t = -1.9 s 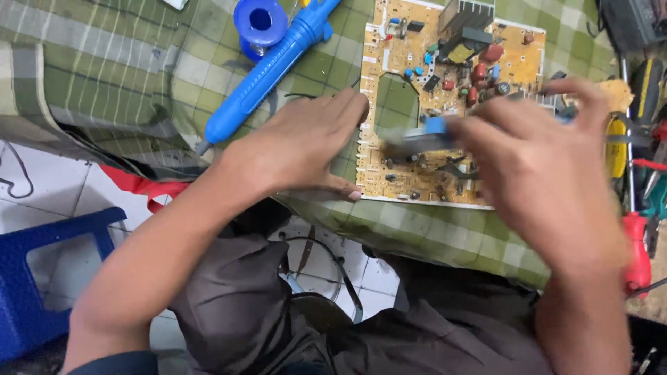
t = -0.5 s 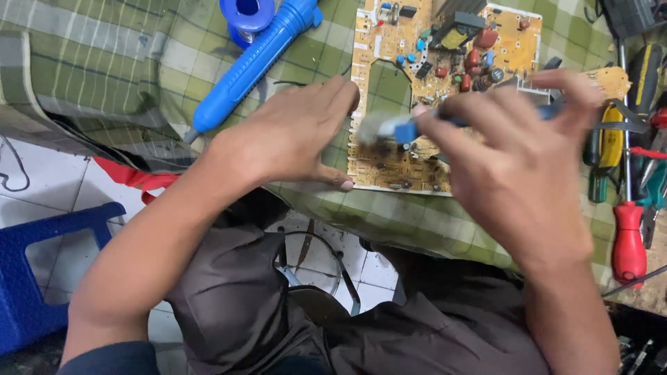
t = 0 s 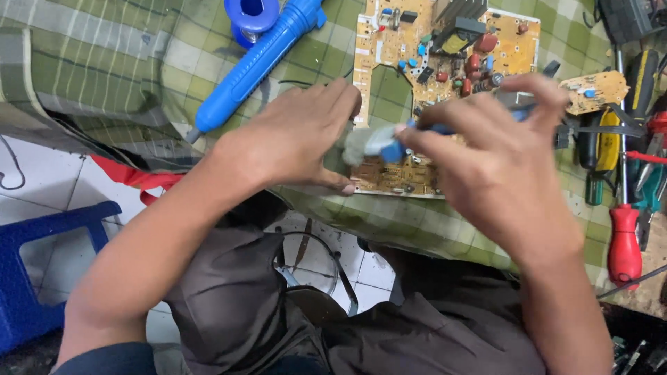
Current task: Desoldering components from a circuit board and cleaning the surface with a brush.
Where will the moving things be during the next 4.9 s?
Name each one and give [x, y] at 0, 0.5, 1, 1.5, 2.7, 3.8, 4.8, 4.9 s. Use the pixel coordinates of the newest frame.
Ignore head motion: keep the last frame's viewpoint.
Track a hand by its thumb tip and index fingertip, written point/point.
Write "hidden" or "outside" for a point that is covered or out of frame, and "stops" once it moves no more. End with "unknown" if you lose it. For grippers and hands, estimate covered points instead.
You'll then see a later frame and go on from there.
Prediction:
blue-handled paintbrush: [409, 143] [417, 175] [449, 160] [471, 179] [519, 156] [547, 187] [569, 201] [562, 198]
left hand: [349, 200]/[346, 114] [344, 186]/[350, 103] [351, 192]/[347, 110] [357, 198]/[349, 109] [360, 181]/[347, 115] [359, 178]/[345, 131] [363, 181]/[347, 133] [376, 181]/[367, 122]
right hand: [416, 133]/[395, 136] [444, 161]/[423, 178] [473, 163]/[452, 162] [496, 181]/[495, 190] [530, 154]/[529, 159] [576, 194]/[554, 194] [589, 209]/[578, 195] [569, 193]/[571, 171]

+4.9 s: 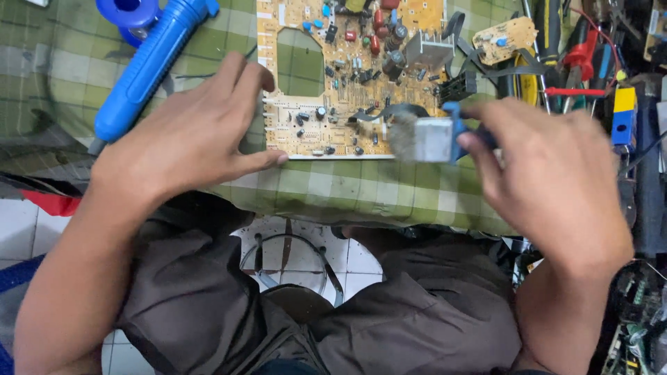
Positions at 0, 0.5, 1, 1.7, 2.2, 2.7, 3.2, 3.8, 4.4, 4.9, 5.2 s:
blue-handled paintbrush: [461, 136] [411, 117] [419, 121] [423, 155] [398, 123] [355, 119] [387, 111] [351, 72] [337, 62] [377, 71] [374, 77]
left hand: [285, 157]/[262, 99] [282, 161]/[279, 85] [284, 161]/[260, 102] [286, 162]/[258, 110] [286, 162]/[260, 107] [284, 164]/[260, 100] stops
right hand: [463, 130]/[463, 108] [415, 114]/[427, 99] [419, 123]/[425, 101] [418, 159]/[418, 136] [418, 141]/[396, 87] [360, 150]/[364, 119] [389, 81]/[404, 97] [345, 56]/[367, 76] [343, 62]/[351, 62] [373, 54]/[389, 67] [371, 75]/[384, 74]

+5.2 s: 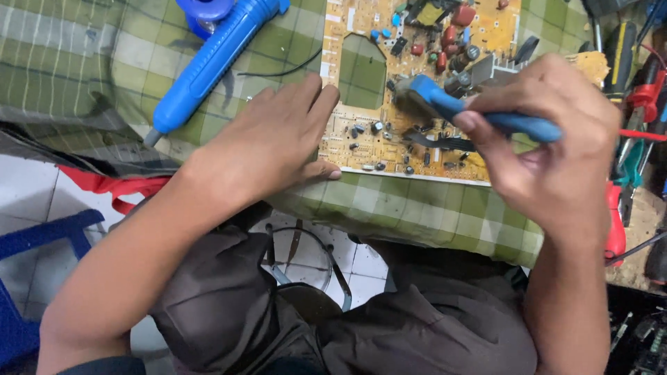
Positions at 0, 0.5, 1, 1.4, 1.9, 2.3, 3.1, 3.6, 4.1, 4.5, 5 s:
blue-handled paintbrush: [464, 111] [483, 112] [466, 107] [447, 109] [436, 107] [413, 106] [442, 91] [449, 93] [458, 99] [474, 117] [452, 122]
left hand: [332, 176]/[326, 108] [335, 177]/[327, 105] [334, 177]/[330, 106] [336, 178]/[328, 107] [333, 178]/[327, 109] [336, 180]/[323, 88] [333, 178]/[343, 90] [334, 155]/[337, 121] [344, 132]/[339, 118] [348, 132]/[339, 118] [349, 132]/[344, 121]
right hand: [461, 109]/[476, 110] [483, 104]/[496, 114] [465, 103]/[475, 108] [443, 111]/[454, 109] [448, 107]/[456, 111] [417, 106]/[423, 104] [444, 90]/[451, 93] [450, 88]/[463, 92] [457, 83]/[472, 96] [443, 104]/[465, 113] [421, 122]/[439, 117]

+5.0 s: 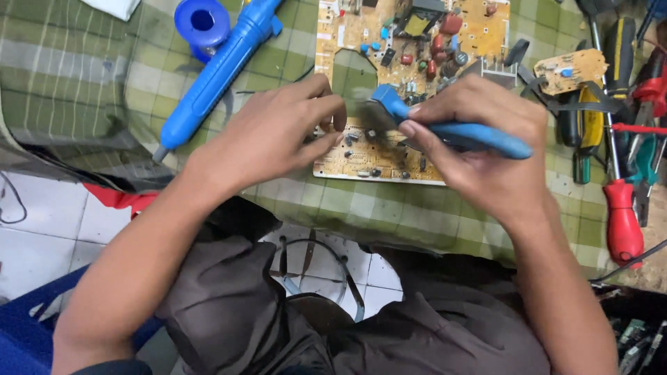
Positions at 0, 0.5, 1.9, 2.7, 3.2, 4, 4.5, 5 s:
blue-handled paintbrush: [427, 125] [463, 116] [460, 119] [437, 116] [420, 111] [464, 118] [484, 125] [511, 119]
right hand: [398, 126]/[414, 120] [439, 106]/[454, 115] [433, 119]/[451, 120] [421, 122]/[428, 119] [397, 113]/[409, 111] [440, 107]/[450, 113] [454, 115]/[470, 126] [482, 105]/[494, 117]

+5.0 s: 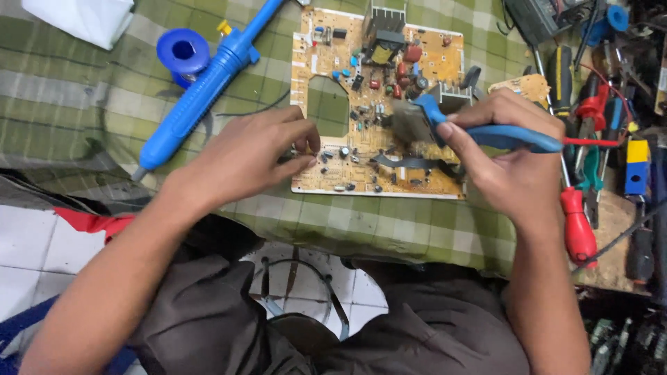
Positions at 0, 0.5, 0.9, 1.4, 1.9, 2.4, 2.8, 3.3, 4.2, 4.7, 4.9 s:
blue-handled paintbrush: [465, 131] [500, 140] [497, 143] [506, 149] [527, 192] [510, 178] [510, 202] [487, 189] [462, 186] [459, 161] [463, 167]
right hand: [440, 120]/[450, 130] [479, 133]/[491, 142] [473, 130]/[488, 138] [484, 140]/[499, 147] [492, 190]/[505, 195] [482, 173]/[497, 178] [475, 200]/[492, 207] [455, 184]/[470, 194] [431, 185]/[450, 196] [432, 147]/[443, 162] [432, 152]/[446, 166]

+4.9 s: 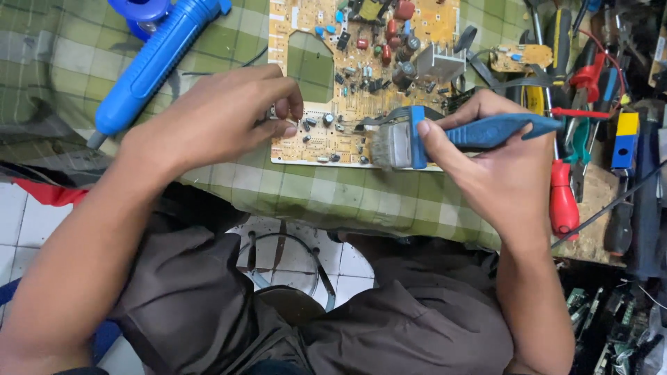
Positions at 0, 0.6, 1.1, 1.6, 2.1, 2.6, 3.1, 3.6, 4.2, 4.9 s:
blue-handled paintbrush: [454, 136] [442, 138] [453, 144] [403, 151] [433, 143] [442, 148] [413, 100] [414, 103] [375, 108] [349, 89]
left hand: [292, 135]/[290, 121] [290, 134]/[289, 121] [286, 135]/[285, 123] [285, 134]/[287, 122] [280, 132]/[295, 109] [288, 134]/[297, 108] [282, 135]/[292, 109] [279, 135]/[293, 108] [282, 136]/[282, 113] [277, 130]/[272, 120]
right hand: [423, 120]/[437, 135] [411, 129]/[429, 146] [418, 133]/[442, 151] [368, 146]/[391, 162] [404, 131]/[428, 155] [409, 145]/[430, 159] [389, 79]/[407, 98] [394, 89]/[411, 101] [345, 86]/[369, 108] [316, 68]/[348, 96]

